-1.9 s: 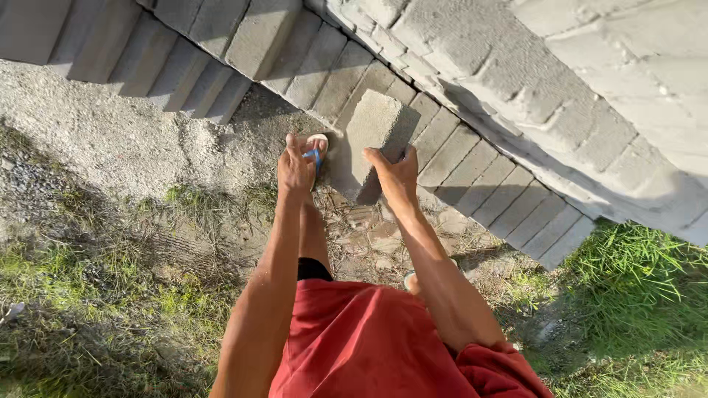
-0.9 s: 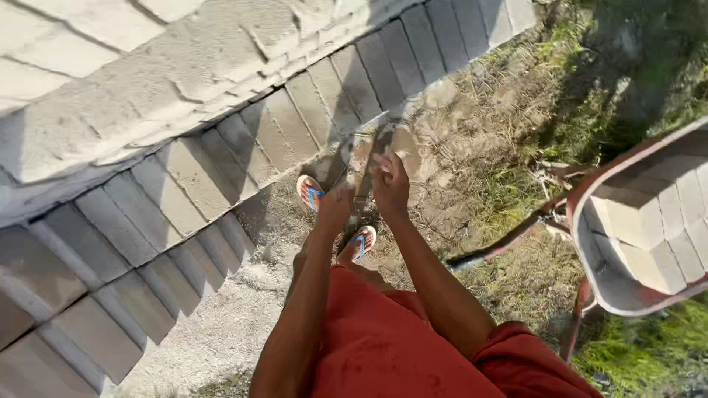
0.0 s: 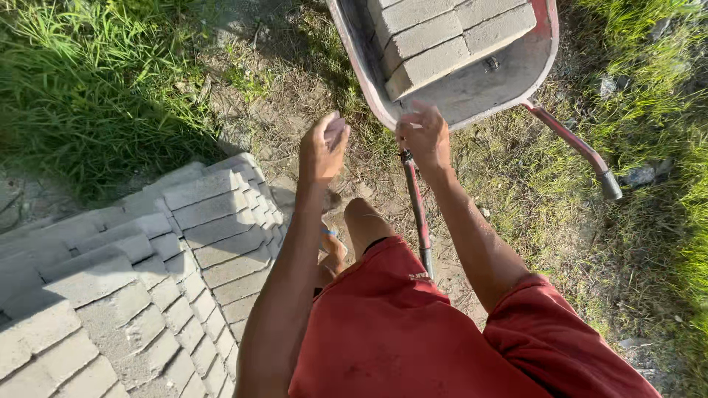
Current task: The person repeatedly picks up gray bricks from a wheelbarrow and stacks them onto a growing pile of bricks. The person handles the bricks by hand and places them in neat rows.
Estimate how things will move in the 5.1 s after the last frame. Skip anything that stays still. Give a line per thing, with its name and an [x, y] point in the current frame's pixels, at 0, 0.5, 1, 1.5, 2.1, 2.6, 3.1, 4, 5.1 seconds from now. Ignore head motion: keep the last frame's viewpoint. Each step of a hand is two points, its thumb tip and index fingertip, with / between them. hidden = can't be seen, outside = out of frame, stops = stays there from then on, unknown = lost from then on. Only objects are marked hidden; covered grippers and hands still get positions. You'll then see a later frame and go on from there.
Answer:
gray brick: hidden outside outside outside [263, 314] outside outside stops
left hand: [347, 129]/[333, 115] outside outside outside [274, 343]/[277, 322] outside outside outside outside
right hand: [402, 118]/[414, 104] outside outside outside [270, 322]/[249, 282] outside outside outside outside

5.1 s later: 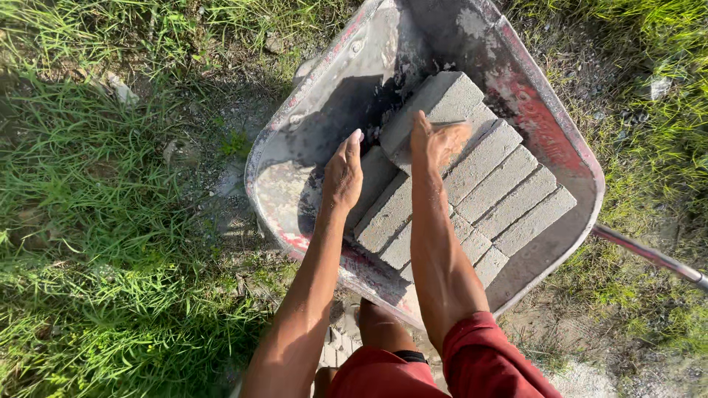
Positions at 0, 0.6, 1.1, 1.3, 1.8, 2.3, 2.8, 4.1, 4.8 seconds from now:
gray brick: [431, 116] outside outside outside outside outside stops
gray brick: [373, 177] [373, 177] [373, 177] [373, 177] [373, 177] [373, 177] [373, 177] [355, 198] [327, 234]
left hand: [353, 135]/[359, 130] outside outside outside outside outside outside [369, 214]/[332, 194] [337, 258]/[300, 244]
right hand: [419, 108]/[473, 114] outside outside outside outside outside outside [384, 213]/[380, 200] [349, 259]/[361, 233]

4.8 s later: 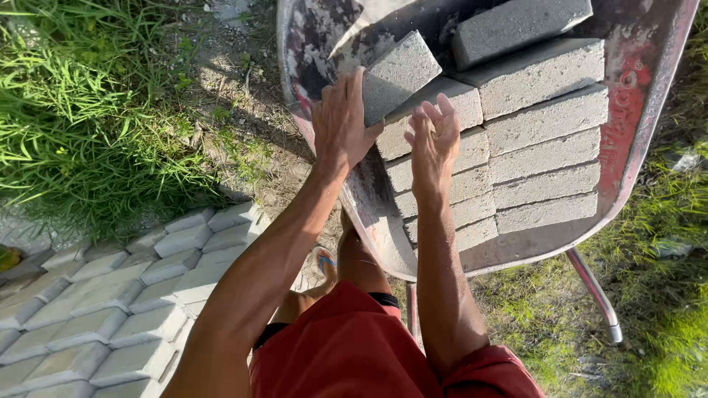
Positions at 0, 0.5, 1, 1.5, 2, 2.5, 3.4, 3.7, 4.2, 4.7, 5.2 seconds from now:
gray brick: [389, 80] [211, 347] outside outside stops
gray brick: [520, 28] [520, 28] [520, 28] [520, 28] [520, 28] [520, 28] [520, 28] [530, 29] [491, 58] [189, 297] outside
left hand: [386, 113]/[359, 68] [249, 311]/[215, 299] outside outside/[306, 393] outside/[305, 393] [216, 386]/[226, 361] [460, 74]/[455, 47] [470, 37]/[461, 15] [382, 82]/[377, 72] [179, 293]/[204, 262] outside/[256, 394]
right hand: [424, 108]/[438, 95] [251, 324]/[184, 315] outside outside outside [235, 356]/[228, 331] [541, 64]/[537, 30] [523, 47]/[514, 2] [487, 77]/[489, 29] [201, 329]/[197, 285] outside

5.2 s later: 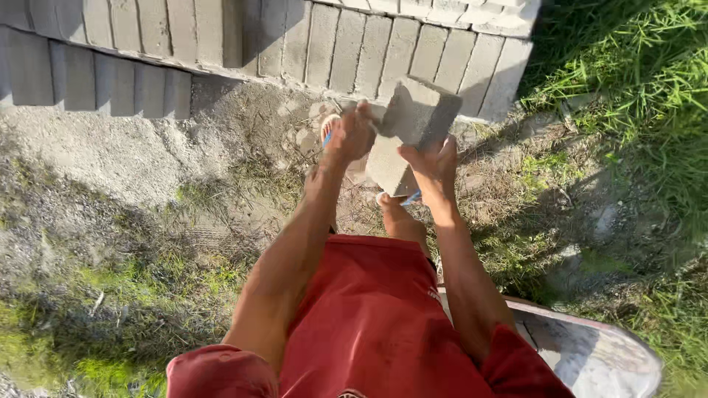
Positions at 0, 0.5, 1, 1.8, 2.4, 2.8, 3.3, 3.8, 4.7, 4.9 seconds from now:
gray brick: [412, 133] [246, 26] [237, 35] stops
gray brick: hidden hidden hidden [453, 341] [453, 341] [435, 182] [282, 54] [268, 48] stops
left hand: [367, 111]/[372, 121] [271, 115]/[262, 103] [303, 110]/[305, 112] [437, 327]/[475, 330] [421, 327]/[466, 329] [393, 205]/[398, 166] [267, 116]/[242, 95] [301, 119]/[302, 110] [438, 385]/[450, 387] [449, 393]/outside
right hand: [393, 145]/[428, 135] [238, 42]/[269, 36] [328, 89]/[348, 76] [440, 339]/[471, 348] [438, 348]/[466, 349] [434, 199]/[463, 198] [259, 59]/[294, 52] [307, 58]/[326, 41] outside/[419, 393] outside

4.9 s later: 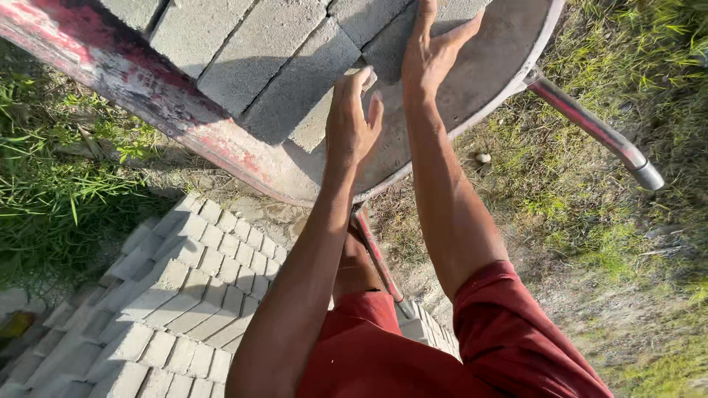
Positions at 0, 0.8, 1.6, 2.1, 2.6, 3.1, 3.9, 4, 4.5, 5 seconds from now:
gray brick: [415, 33] [349, 160] [264, 391] [269, 377] stops
gray brick: [321, 119] [321, 119] [321, 119] [321, 119] [321, 119] [305, 121] [206, 274] [200, 320] [247, 353] [257, 353]
left hand: [377, 96]/[371, 69] [327, 159]/[326, 135] outside [288, 386]/[290, 364] [260, 240]/[254, 227] [312, 138]/[270, 129] [213, 308]/[220, 275] [222, 340]/[227, 311] [290, 371]/[294, 354] [288, 366]/[287, 353]
right hand: [431, 3]/[483, 8] [356, 150]/[404, 117] [278, 381]/[252, 366] [253, 394]/[242, 378] [310, 176]/[293, 159] [320, 95]/[302, 95] [240, 286]/[210, 256] [221, 326]/[195, 301] [262, 354]/[240, 343] [261, 349]/[271, 330]

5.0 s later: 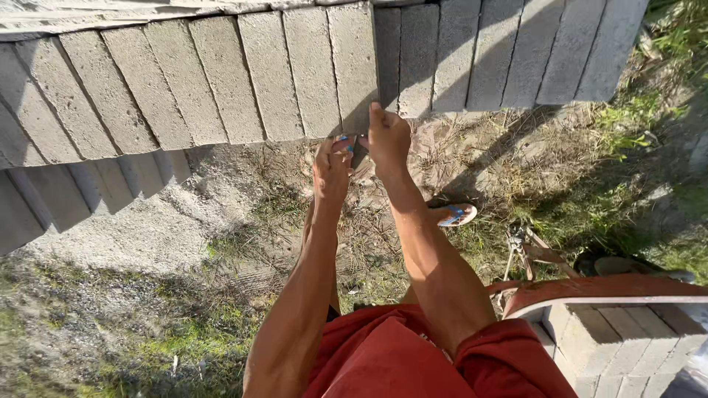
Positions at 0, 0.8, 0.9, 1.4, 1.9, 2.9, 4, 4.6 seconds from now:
gray brick: [564, 363] [564, 363] [564, 363] [562, 372] outside [392, 74] hidden hidden
gray brick: hidden hidden hidden hidden hidden hidden [694, 344] [673, 336]
left hand: [338, 150]/[341, 137] [544, 338]/[538, 325] [544, 342]/[539, 325] [560, 354]/[538, 322] [637, 380]/[608, 330] [409, 127]/[401, 137] [671, 333]/[703, 327] [655, 306]/[681, 318]
right hand: [376, 105]/[374, 116] [523, 355]/[534, 359] [530, 367]/[527, 367] [551, 388]/[536, 380] outside [408, 29]/[409, 21] [676, 367]/[667, 360] outside

